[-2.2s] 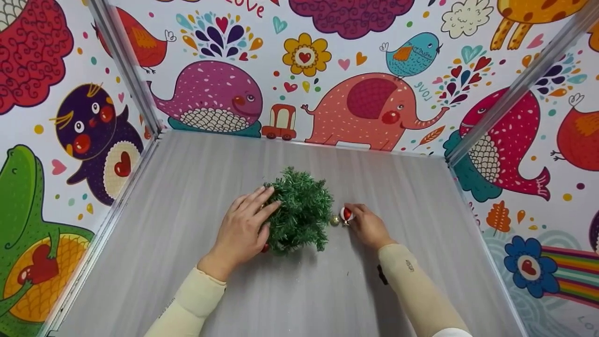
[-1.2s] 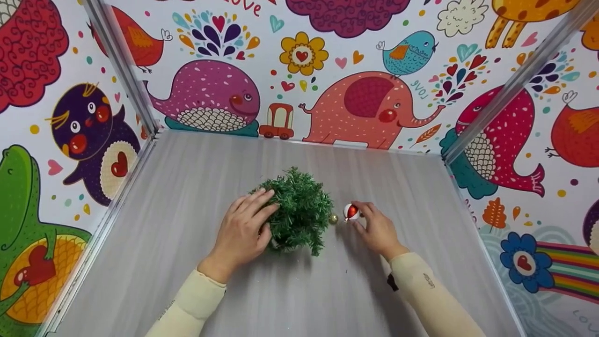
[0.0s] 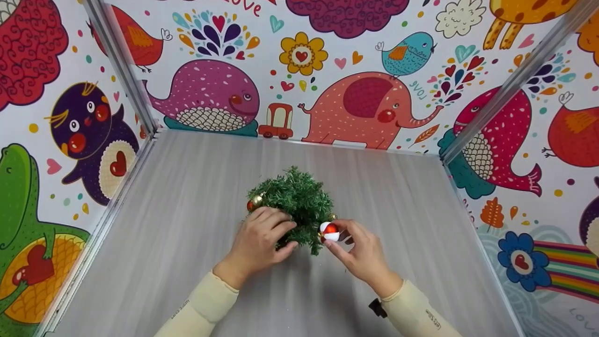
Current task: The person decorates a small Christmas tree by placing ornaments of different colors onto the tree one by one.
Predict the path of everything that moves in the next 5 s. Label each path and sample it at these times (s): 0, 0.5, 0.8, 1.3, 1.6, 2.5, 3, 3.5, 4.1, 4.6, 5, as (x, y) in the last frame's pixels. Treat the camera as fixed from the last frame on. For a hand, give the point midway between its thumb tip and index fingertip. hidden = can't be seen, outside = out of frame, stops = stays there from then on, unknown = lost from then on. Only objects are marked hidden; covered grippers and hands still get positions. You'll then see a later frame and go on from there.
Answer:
red and white ball ornament: (329, 231) (318, 244) (315, 247) (313, 256) (309, 257) (298, 258) (298, 258) (302, 256) stops
right hand: (328, 238) (316, 249) (314, 252) (312, 259) (308, 259) (296, 253) (300, 250) (308, 249) (312, 242) (310, 240) (307, 241)

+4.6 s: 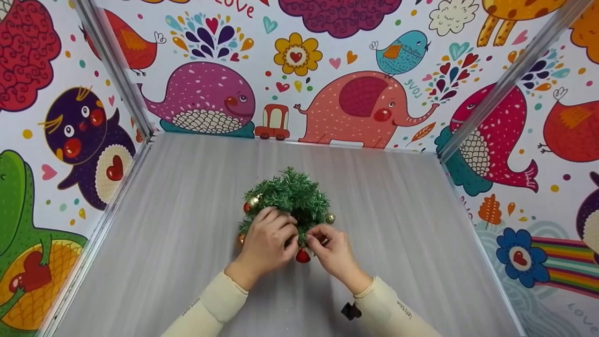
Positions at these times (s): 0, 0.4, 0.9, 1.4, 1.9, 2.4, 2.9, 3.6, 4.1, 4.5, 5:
red and white ball ornament: (303, 255) (298, 256) (290, 259) (289, 262) (291, 255) stops
left hand: (294, 239) (289, 240) (290, 243) (290, 239) (280, 227) (278, 224) (278, 223) (279, 222) (277, 221) (274, 219) (270, 218)
right hand: (307, 241) (304, 242) (304, 247) (310, 243) (341, 227) (346, 224) (337, 222) (330, 222) stops

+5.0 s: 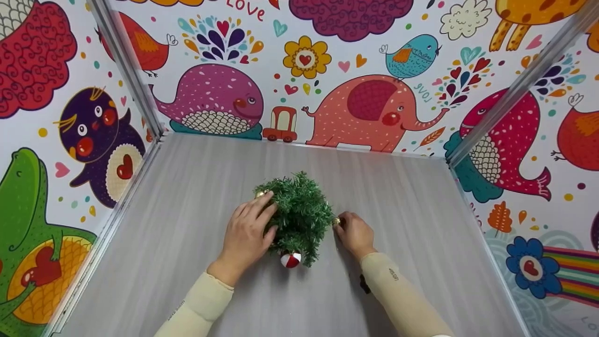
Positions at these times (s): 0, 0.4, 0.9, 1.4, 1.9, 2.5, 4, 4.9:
small gold ball ornament: (337, 222) (337, 222) (336, 222) (336, 222) (336, 222) (342, 219) (327, 235) (314, 240)
left hand: (276, 220) (271, 215) (267, 211) (266, 211) (266, 214) (267, 215) (280, 225) (303, 240)
right hand: (336, 225) (337, 226) (337, 226) (337, 226) (337, 226) (341, 224) (326, 239) (314, 243)

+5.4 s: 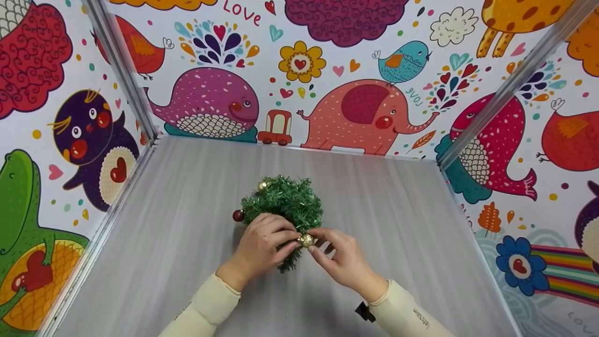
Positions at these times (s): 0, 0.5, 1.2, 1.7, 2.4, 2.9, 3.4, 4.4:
left hand: (299, 244) (289, 240) (293, 241) (294, 242) (294, 239) stops

